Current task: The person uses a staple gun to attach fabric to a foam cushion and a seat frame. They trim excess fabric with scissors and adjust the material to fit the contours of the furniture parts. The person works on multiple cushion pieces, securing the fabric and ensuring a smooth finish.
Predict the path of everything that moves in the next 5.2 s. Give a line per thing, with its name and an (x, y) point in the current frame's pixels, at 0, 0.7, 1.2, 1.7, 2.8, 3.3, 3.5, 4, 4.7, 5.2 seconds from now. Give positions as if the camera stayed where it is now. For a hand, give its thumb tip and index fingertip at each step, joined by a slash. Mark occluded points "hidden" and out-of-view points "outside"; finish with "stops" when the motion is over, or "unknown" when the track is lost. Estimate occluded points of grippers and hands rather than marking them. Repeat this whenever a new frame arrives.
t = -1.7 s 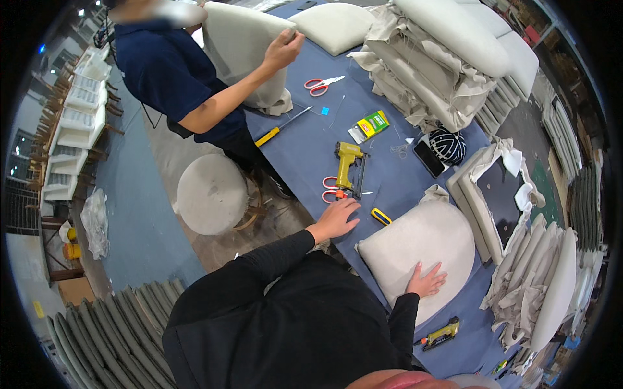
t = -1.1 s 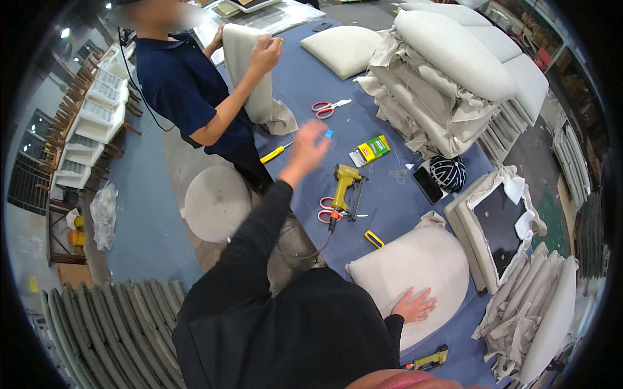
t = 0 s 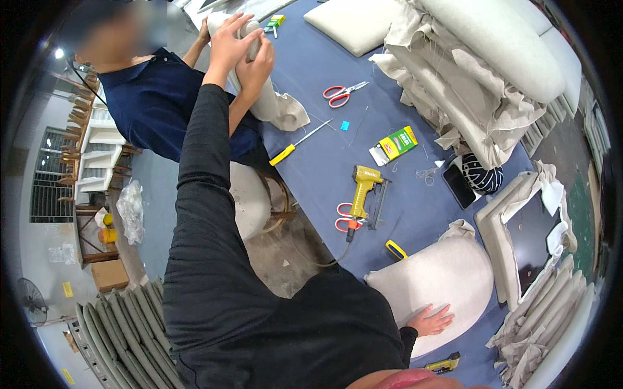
beige fabric-covered seat cushion: (248, 68) (248, 68) (248, 68) (248, 68) (248, 68) (241, 50) stops
long thin metal needle: (361, 122) (361, 122) (361, 122) hidden hidden (410, 40) (409, 40) (407, 39) (381, 49) (380, 46)
left hand: (257, 30)/(252, 16) (283, 66)/(284, 63) (356, 250)/(356, 248) (347, 138)/(346, 125) (265, 50)/(253, 41) (300, 38)/(292, 23) (304, 40)/(296, 25) (304, 40)/(298, 28) (300, 45)/(295, 31) (301, 48)/(299, 36)
right hand: (433, 305)/(451, 306) (433, 306)/(451, 307) (432, 299)/(450, 300) (430, 326)/(438, 321) (314, 55)/(314, 51) (309, 25)/(309, 22) (302, 29)/(304, 25) (308, 35)/(306, 32) (301, 38)/(304, 39) (301, 42)/(303, 44)

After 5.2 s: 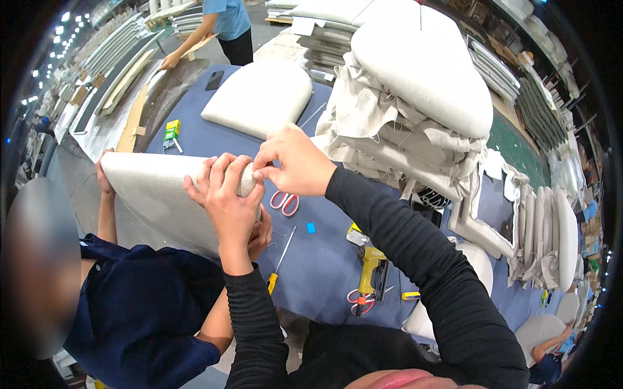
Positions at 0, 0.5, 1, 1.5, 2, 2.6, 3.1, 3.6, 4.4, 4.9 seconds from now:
beige fabric-covered seat cushion: (170, 199) (190, 204) (245, 208) (278, 227) (275, 241) (273, 245) (274, 250) (266, 254) (256, 241) (255, 250)
long thin metal needle: (304, 124) hidden hidden hidden (369, 87) (352, 67) hidden hidden hidden hidden
left hand: (256, 179)/(248, 164) (292, 212)/(280, 200) (186, 222)/(147, 212) (285, 199)/(259, 180) (288, 210)/(261, 187) (289, 214)/(262, 189) (293, 216)/(263, 192) (290, 217)/(258, 193) (261, 200)/(234, 184) (213, 203)/(215, 189)
right hand: (260, 175)/(262, 175) (210, 198)/(228, 163) (287, 255)/(294, 217) (345, 213)/(345, 204) (278, 209)/(272, 205) (273, 214)/(264, 208) (266, 212)/(258, 199) (275, 201)/(264, 205) (275, 265)/(283, 214) (273, 260)/(281, 215)

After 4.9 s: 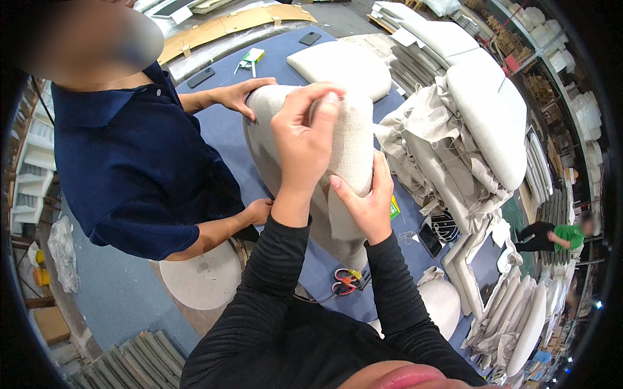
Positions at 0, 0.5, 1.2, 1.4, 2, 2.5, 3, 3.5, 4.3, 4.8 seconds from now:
beige fabric-covered seat cushion: (438, 306) (438, 306) (438, 306) (438, 306) (438, 306) (438, 306) (457, 358) (449, 351) (494, 377) (495, 357)
beige fabric-covered seat cushion: (316, 165) (317, 134) (278, 90) (278, 90) (278, 90) hidden hidden hidden hidden hidden
left hand: (330, 99)/(336, 93) (314, 235)/(313, 231) (316, 282)/(316, 278) (355, 302)/(358, 292) (329, 274)/(327, 277) (362, 301)/(360, 295) (380, 314)/(384, 302) (401, 309)/(398, 290) unknown
right hand: (331, 180)/(356, 148) (350, 104)/(371, 88) (368, 264)/(362, 259) (405, 306)/(387, 298) (379, 353)/(388, 336) (391, 360)/(402, 348) (392, 366)/(400, 357) (421, 349)/(426, 344) (497, 374)/(495, 363) (506, 365)/(501, 358)

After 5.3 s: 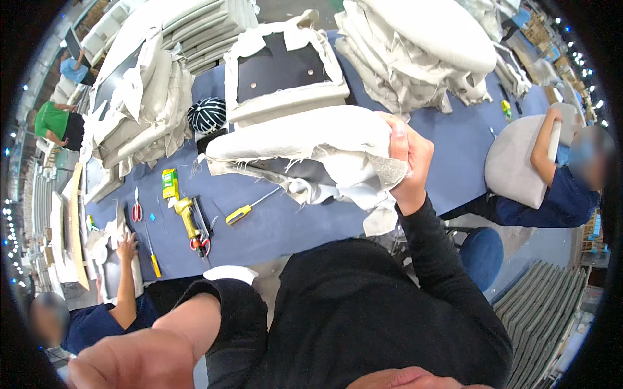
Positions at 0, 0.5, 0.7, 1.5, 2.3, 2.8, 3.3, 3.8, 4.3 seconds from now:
beige fabric-covered seat cushion: (307, 148) (407, 192) (408, 192) (384, 200) (371, 190) (385, 190) (392, 190) (378, 183) (413, 173)
right hand: (395, 122)/(374, 116) (439, 144)/(408, 142) (440, 136)/(407, 137) (436, 129)/(398, 131) (414, 129)/(377, 132) (424, 135)/(388, 137) (440, 137)/(406, 137) (463, 145)/(447, 131) (456, 129)/(425, 118)

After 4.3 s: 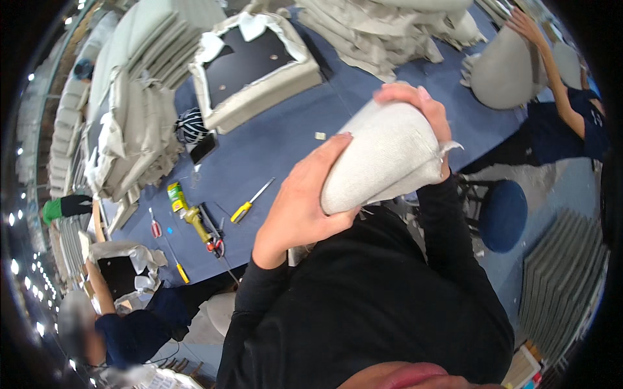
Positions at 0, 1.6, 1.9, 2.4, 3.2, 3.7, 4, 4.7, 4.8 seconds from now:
beige fabric-covered seat cushion: (380, 156) (334, 152) (334, 152) (326, 147) (377, 117) (304, 133) (300, 134) (295, 162) (289, 170)
left hand: (352, 210)/(345, 139) (259, 195)/(248, 185) (266, 190)/(250, 180) (260, 168)/(253, 174) (281, 54)/(283, 47) (275, 121)/(270, 106) (257, 124)/(248, 100) (255, 176)/(243, 138) (253, 183)/(241, 142)
right hand: (429, 92)/(388, 85) (408, 143)/(408, 141) (412, 188)/(408, 186) (386, 148)/(390, 140) (366, 206)/(389, 169) (317, 192)/(308, 160) (383, 169)/(388, 151) (353, 168)/(353, 155) (361, 163)/(363, 147)

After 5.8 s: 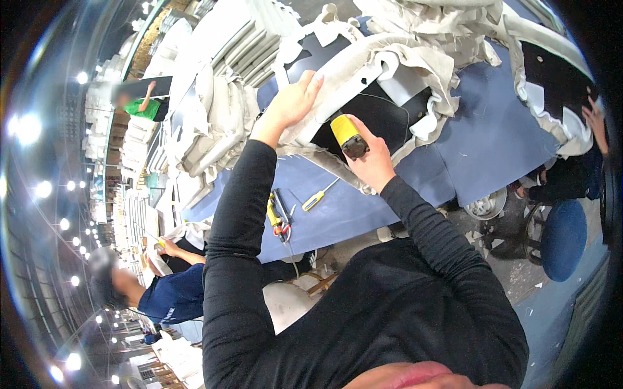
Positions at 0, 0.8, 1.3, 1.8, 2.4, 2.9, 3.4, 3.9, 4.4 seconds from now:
yellow pneumatic staple gun: (349, 137) (369, 130) (364, 117) (365, 118) (359, 120) (352, 130) (352, 139) (344, 145) (346, 156)
left hand: (321, 81)/(311, 73) (332, 96)/(330, 65) (329, 106)/(335, 66) (315, 80)/(316, 93) (326, 111)/(331, 71) (322, 128)/(318, 72) (318, 122)/(322, 88) (310, 137)/(326, 92) (299, 119)/(302, 99)
right hand: (347, 149)/(348, 118) (363, 140)/(368, 116) (355, 128)/(357, 98) (355, 127)/(359, 100) (349, 129)/(351, 107) (343, 142)/(342, 118) (344, 155)/(345, 124) (340, 158)/(339, 128) (340, 165)/(339, 138)

